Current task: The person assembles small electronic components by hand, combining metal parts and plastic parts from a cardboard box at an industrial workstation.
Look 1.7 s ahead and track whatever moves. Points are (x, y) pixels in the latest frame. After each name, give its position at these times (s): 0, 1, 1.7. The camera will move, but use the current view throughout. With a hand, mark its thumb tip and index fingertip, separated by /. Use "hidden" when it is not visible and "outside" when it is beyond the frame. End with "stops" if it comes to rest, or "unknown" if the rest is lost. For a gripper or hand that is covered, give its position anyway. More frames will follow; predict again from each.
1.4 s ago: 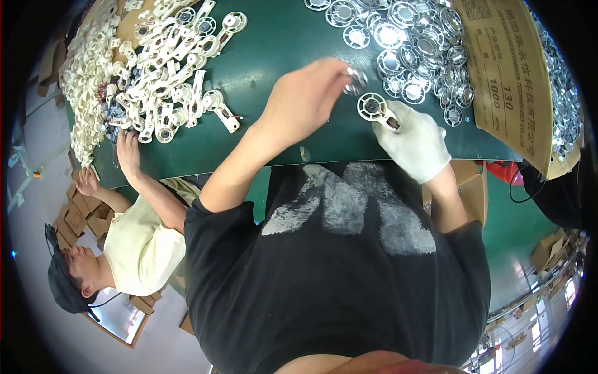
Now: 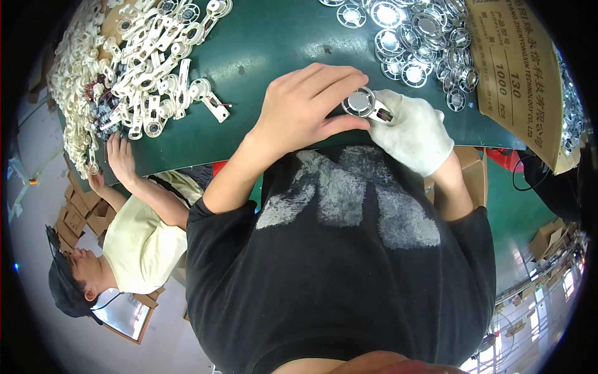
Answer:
white plastic mini fan body: (373, 108) (362, 92) outside
left hand: (362, 123)/(364, 78) (357, 92)/(364, 81) (231, 1)/outside
right hand: (370, 119)/(367, 108) (357, 108)/(361, 88) (360, 107)/(356, 88)

